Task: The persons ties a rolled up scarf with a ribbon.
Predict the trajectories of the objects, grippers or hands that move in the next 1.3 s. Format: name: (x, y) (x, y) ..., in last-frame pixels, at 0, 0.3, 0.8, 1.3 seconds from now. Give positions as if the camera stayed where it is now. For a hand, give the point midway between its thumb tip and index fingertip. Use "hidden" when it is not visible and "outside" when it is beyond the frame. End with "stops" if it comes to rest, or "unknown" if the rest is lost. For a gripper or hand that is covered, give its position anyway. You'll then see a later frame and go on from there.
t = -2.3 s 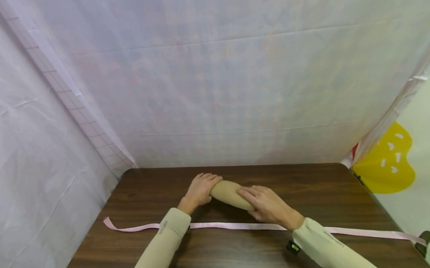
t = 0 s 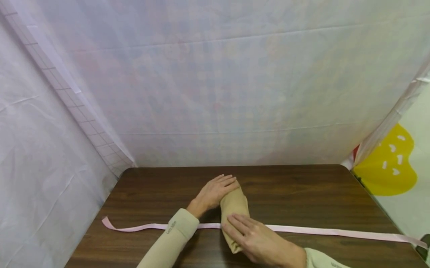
left hand: (238, 186) (240, 188) (241, 193) (242, 195)
right hand: (238, 232) (239, 235) (238, 238) (235, 244)

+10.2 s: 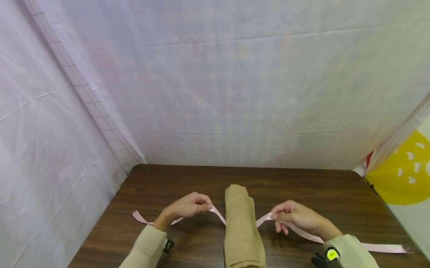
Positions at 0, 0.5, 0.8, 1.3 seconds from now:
pink ribbon: (261, 220) (259, 218) (257, 217) (256, 208)
left hand: (217, 207) (224, 204) (229, 202) (233, 201)
right hand: (276, 217) (272, 213) (269, 208) (264, 203)

